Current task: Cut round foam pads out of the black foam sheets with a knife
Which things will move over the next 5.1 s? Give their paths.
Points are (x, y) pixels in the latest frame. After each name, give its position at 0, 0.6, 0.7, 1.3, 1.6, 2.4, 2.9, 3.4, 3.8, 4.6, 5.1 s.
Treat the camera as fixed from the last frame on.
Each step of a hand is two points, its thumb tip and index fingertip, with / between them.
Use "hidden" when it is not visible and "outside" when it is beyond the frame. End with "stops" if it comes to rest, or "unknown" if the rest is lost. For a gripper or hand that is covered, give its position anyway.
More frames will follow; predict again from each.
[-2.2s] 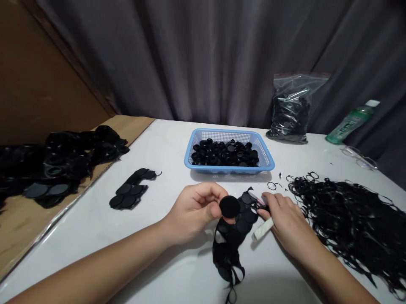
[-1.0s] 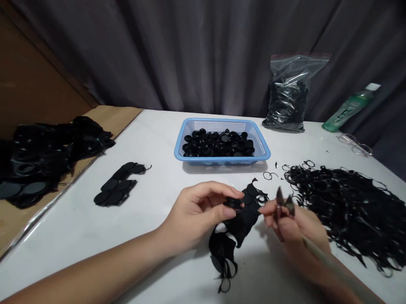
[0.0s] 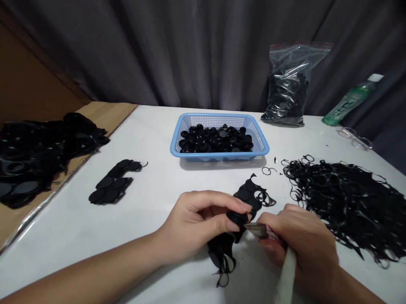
pink thread snips: (265, 231) (263, 230) (263, 230) (268, 226) (276, 230) (288, 228) (269, 223) (265, 226) (264, 226) (264, 227) (271, 212)
white-handled knife: (286, 274) (284, 272) (284, 272) (287, 269) (302, 267) (349, 262) (304, 268) (299, 268) (296, 269) (297, 268) (323, 255)
left hand: (241, 224)/(247, 213) (241, 224)/(246, 216) (241, 223)/(247, 215) (241, 223)/(247, 215) (243, 223)/(243, 207) (242, 240)/(234, 208) (240, 225)/(248, 209) (240, 225)/(246, 210) (239, 227)/(248, 211) (239, 226)/(249, 211) (242, 231)/(243, 208)
right hand: (266, 243)/(263, 238) (259, 240)/(267, 239) (259, 239)/(266, 236) (262, 234)/(270, 238) (271, 238)/(260, 229) (268, 242)/(259, 223) (266, 230)/(270, 239) (260, 236)/(265, 236) (261, 238)/(268, 241) (258, 236)/(266, 238) (272, 217)/(275, 236)

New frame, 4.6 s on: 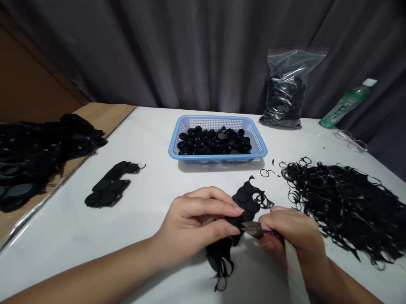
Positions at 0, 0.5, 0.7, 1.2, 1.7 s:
pink thread snips: (262, 230) (269, 215) (271, 206) (264, 212) (260, 231)
white-handled knife: (294, 272) (320, 258) (323, 228) (299, 235) (285, 266)
round black foam pad: (234, 220) (233, 221) (233, 218) (226, 216) (231, 219)
left hand: (237, 229)/(247, 215) (240, 234)/(241, 211) (240, 240)/(235, 199) (235, 231)/(232, 205) (236, 231)/(241, 215)
right hand: (256, 239)/(264, 241) (270, 220)/(273, 239) (272, 208)/(273, 231) (266, 215)/(266, 233) (261, 246)/(262, 242)

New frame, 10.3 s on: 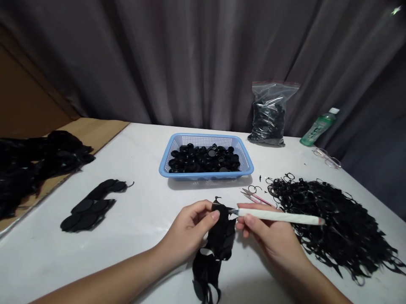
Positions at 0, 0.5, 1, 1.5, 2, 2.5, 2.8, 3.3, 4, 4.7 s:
white-handled knife: (278, 216) (279, 214) (283, 217) (288, 246) (277, 238) (279, 244) (286, 253) (283, 253) (298, 236) (279, 217)
black foam sheet strip with holes: (216, 244) (215, 246) (214, 248) (214, 250) (213, 250) (211, 251) (211, 253) (211, 253) (210, 259) (212, 248)
round black foam pad: hidden hidden hidden hidden (207, 210) (190, 196) (207, 195) (204, 186) hidden hidden
left hand: (221, 210)/(217, 223) (225, 215)/(222, 222) (226, 217)/(223, 223) (223, 217)/(224, 225) (207, 202)/(227, 207) (203, 189)/(206, 190) (204, 196)/(208, 177) (204, 194)/(203, 176) (224, 242)/(224, 198) (217, 219)/(215, 192)
right hand: (244, 214)/(238, 208) (245, 206)/(238, 214) (244, 209)/(237, 215) (238, 219)/(232, 220) (241, 212)/(233, 212) (237, 220)/(230, 221) (237, 225)/(229, 224) (237, 228)/(229, 225) (248, 218)/(245, 221) (245, 210)/(241, 217)

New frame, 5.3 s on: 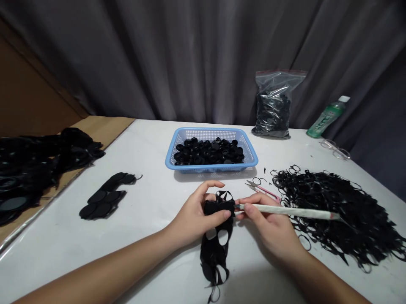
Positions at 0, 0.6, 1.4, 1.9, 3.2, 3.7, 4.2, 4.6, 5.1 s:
white-handled knife: (287, 211) (286, 232) (287, 231) (281, 228) (281, 204) (269, 206) (277, 207) (286, 222) (278, 216)
black foam sheet strip with holes: (217, 235) (221, 238) (211, 242) (210, 238) (218, 236) stops
round black foam pad: hidden hidden (210, 195) (199, 174) hidden hidden hidden hidden hidden
left hand: (231, 210)/(223, 187) (229, 215)/(239, 215) (210, 194)/(211, 178) (198, 171)/(194, 171) (223, 194)/(221, 211) (226, 198)/(222, 214) (230, 210)/(225, 193) (234, 224)/(229, 196) (214, 192)/(216, 206)
right hand: (244, 204)/(240, 207) (245, 204)/(239, 204) (240, 210)/(235, 210) (239, 210)/(234, 215) (252, 195)/(251, 203) (238, 206)/(234, 213) (238, 205)/(238, 211) (240, 206)/(236, 211) (239, 206)/(235, 213)

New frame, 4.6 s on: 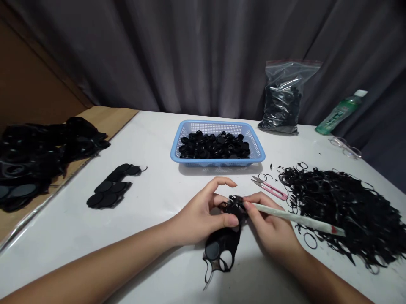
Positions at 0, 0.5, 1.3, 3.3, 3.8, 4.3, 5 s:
white-handled knife: (294, 219) (285, 213) (306, 204) (297, 208) (296, 199) (287, 195) (305, 209)
black foam sheet strip with holes: (225, 234) (226, 231) (228, 228) (233, 219) (230, 227) (223, 214) (225, 213)
round black foam pad: hidden (223, 197) (213, 182) hidden hidden hidden hidden
left hand: (241, 219)/(236, 191) (221, 185)/(222, 200) (220, 187)/(213, 180) unknown
right hand: (246, 201)/(242, 206) (245, 201)/(240, 207) (267, 188)/(264, 195) (257, 195)/(255, 198) (268, 186)/(265, 189) (259, 185)/(255, 190) (256, 192)/(251, 195)

